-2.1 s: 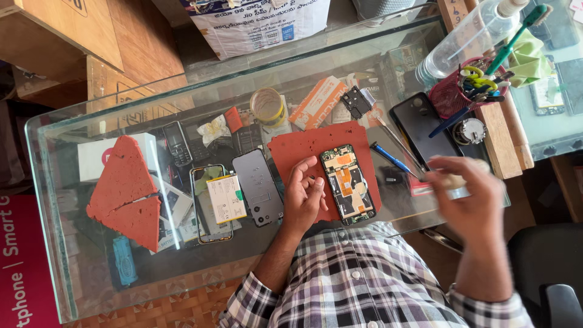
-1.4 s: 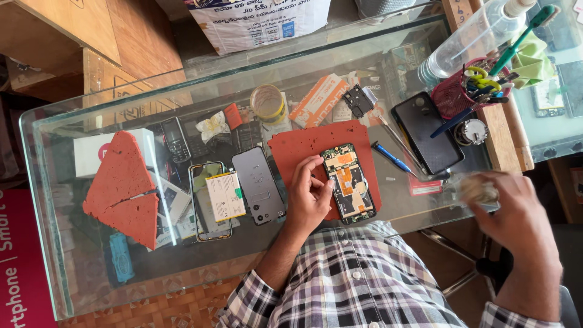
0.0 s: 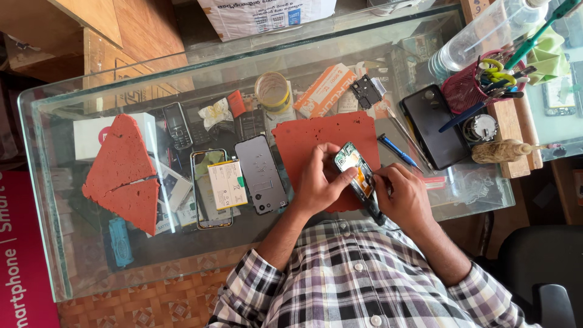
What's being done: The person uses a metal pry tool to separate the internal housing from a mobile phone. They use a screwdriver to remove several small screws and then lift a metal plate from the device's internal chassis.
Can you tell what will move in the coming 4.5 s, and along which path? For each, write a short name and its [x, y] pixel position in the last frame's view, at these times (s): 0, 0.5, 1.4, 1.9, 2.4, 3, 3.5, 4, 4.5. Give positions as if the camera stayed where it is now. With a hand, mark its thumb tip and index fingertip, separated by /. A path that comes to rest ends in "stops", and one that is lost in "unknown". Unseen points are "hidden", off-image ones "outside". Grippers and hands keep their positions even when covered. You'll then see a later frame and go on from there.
opened phone chassis: [359, 180] [330, 166] [340, 171] [346, 177] [336, 169] [342, 160] [346, 159] [355, 164] [366, 173]
left hand: [353, 172]/[339, 152] [294, 143]/[319, 116] [310, 141]/[339, 115] [323, 144]/[345, 121] [315, 146]/[329, 115] [346, 185]/[341, 137] [348, 189]/[340, 134] [356, 194]/[352, 143] [359, 204]/[356, 149]
right hand: [376, 177]/[379, 176] [372, 198]/[367, 189] [363, 216]/[361, 206] [359, 210]/[362, 206] [355, 214]/[352, 202] [362, 200]/[362, 185] [366, 204]/[363, 195] [378, 192]/[375, 187] [382, 168]/[382, 153]

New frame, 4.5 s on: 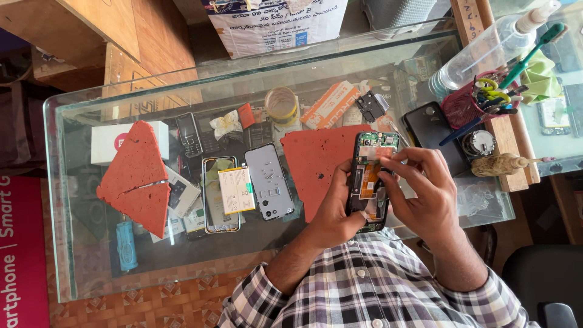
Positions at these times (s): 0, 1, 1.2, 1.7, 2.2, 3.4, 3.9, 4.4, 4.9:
opened phone chassis: [372, 180] [363, 179] [364, 173] [362, 169] [360, 169] [329, 176] [325, 174] [322, 175] [324, 179]
long metal pry tool: [402, 138] [402, 138] [402, 138] [402, 138] [402, 138] [400, 144] [408, 153] [407, 150] [427, 167]
left hand: [364, 210]/[363, 157] [359, 206]/[352, 150] [355, 208]/[349, 156] [354, 202]/[348, 154] [360, 197]/[351, 153] [349, 157]/[318, 144] [347, 156]/[314, 147] [334, 152]/[310, 147] [339, 157]/[317, 155]
right hand: [387, 175]/[388, 161] [385, 181]/[389, 170] [365, 192]/[364, 180] [358, 192]/[356, 182] [356, 195]/[359, 193] [403, 149]/[413, 152] [410, 159]/[421, 162] [407, 148]/[413, 141] [407, 169]/[397, 171]

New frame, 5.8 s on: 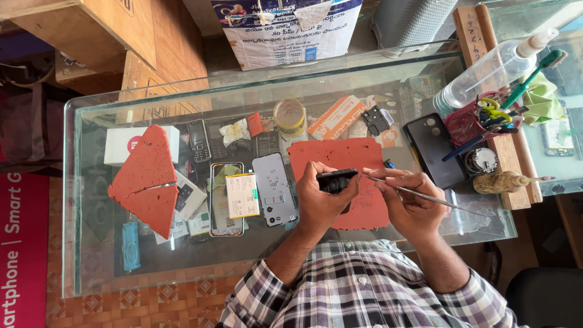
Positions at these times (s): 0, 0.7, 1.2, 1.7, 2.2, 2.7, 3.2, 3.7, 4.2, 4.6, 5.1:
opened phone chassis: [336, 185] [335, 184] [337, 184] [339, 183] [342, 187] [341, 182] [344, 188] [346, 186] [345, 187] [345, 178] [348, 175]
long metal pry tool: [424, 196] [419, 197] [412, 214] [406, 194] [431, 162] [419, 168] [424, 171] [425, 165] [423, 155] [418, 169] [416, 168]
left hand: [359, 178]/[332, 175] [358, 178]/[331, 174] [360, 179]/[333, 176] [361, 177]/[333, 175] [365, 185]/[336, 180] [362, 182]/[336, 174] [369, 190]/[340, 178] [367, 185]/[345, 179] [363, 180]/[345, 169] [366, 174]/[339, 171] [362, 171]/[340, 164]
right hand: [384, 184]/[392, 181] [383, 185]/[390, 182] [376, 185]/[385, 190] [378, 177]/[390, 184] [386, 171]/[394, 170] [386, 169]/[398, 169] [383, 177]/[395, 176] [382, 172]/[391, 172] [376, 164]/[386, 165] [374, 170]/[389, 171] [371, 168]/[380, 169]

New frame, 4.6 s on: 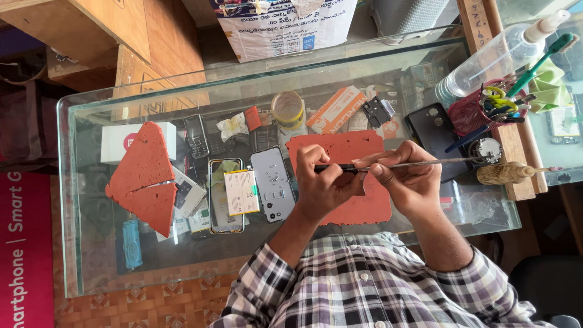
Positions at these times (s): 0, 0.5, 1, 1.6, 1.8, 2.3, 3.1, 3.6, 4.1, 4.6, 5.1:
opened phone chassis: [344, 173] [347, 170] [343, 175] [339, 172] [338, 172] [339, 171] [338, 165] [337, 165] [337, 166] [333, 166] [330, 164]
long metal pry tool: [419, 164] [417, 163] [406, 157] [403, 162] [401, 164] [408, 177] [406, 169] [404, 174] [409, 184] [411, 195] [413, 198]
left hand: [366, 169]/[338, 166] [362, 166]/[339, 159] [339, 148]/[325, 151] [336, 145]/[321, 147] [335, 148]/[321, 149] [331, 143]/[319, 146] [351, 153]/[329, 132] [343, 156]/[321, 136] [343, 157]/[322, 137] [337, 153]/[317, 137] [328, 147]/[307, 137]
right hand: [374, 165]/[389, 166] [371, 163]/[380, 164] [360, 156]/[370, 158] [363, 159]/[373, 163] [363, 161]/[372, 165] [366, 173]/[371, 175] [369, 167]/[377, 170] [366, 171]/[368, 171] [369, 179]/[373, 181] [375, 189]/[378, 192] [378, 194]/[381, 195]

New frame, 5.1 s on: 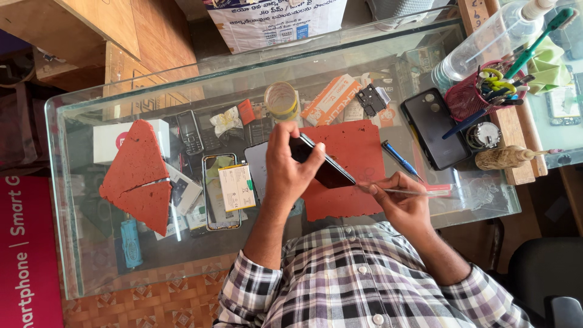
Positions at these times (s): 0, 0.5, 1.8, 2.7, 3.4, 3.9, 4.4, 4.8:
opened phone chassis: [322, 162] [336, 175] [360, 186] [368, 194] stops
long metal pry tool: [408, 192] [445, 190] [461, 205] [454, 198] [443, 198] [448, 200] [456, 237] [454, 212]
left hand: [320, 145]/[298, 135] [348, 170]/[329, 152] [380, 205]/[350, 145] [384, 212]/[370, 162] [382, 213]/[363, 150] [381, 217]/[367, 154] [384, 208]/[358, 150] [386, 214]/[363, 150]
right hand: [373, 189]/[376, 190] [403, 184]/[411, 182] [400, 193]/[412, 194] [393, 189]/[400, 188] [395, 190]/[403, 191] [395, 186]/[404, 190] [394, 198]/[404, 203] [395, 193]/[406, 194]

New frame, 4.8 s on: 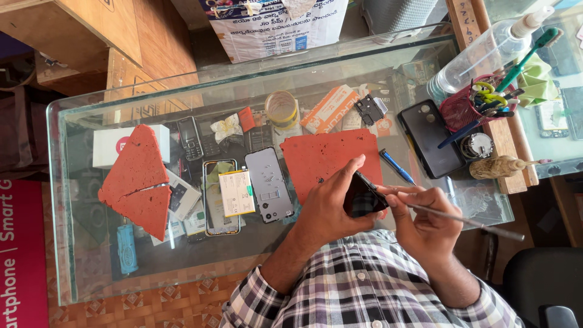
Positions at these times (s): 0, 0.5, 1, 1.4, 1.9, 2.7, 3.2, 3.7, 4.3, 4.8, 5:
opened phone chassis: [364, 196] [365, 198] [367, 204] [359, 207] [352, 207] [358, 208] [357, 210] [349, 210] [338, 199] [331, 172] [317, 176]
long metal pry tool: [450, 216] [447, 216] [428, 196] [415, 148] [422, 156] [434, 166] [431, 168] [383, 170] [378, 163] [400, 213] [393, 210]
left hand: [384, 218]/[361, 155] [376, 218]/[363, 158] [373, 226]/[370, 164] [348, 232]/[371, 169] [348, 217]/[363, 191] [346, 209]/[363, 188] [349, 214]/[363, 189] [331, 212]/[342, 169] [316, 202]/[339, 178] [357, 189]/[326, 159] [340, 183]/[315, 166]
right hand: [393, 197]/[404, 199] [388, 195]/[401, 197] [378, 188]/[387, 187] [380, 176]/[388, 168] [381, 185]/[389, 177] [389, 183]/[398, 179] [388, 184]/[397, 180] [370, 178]/[369, 178] [361, 171]/[362, 173] [357, 195]/[369, 194] [349, 200]/[356, 196]

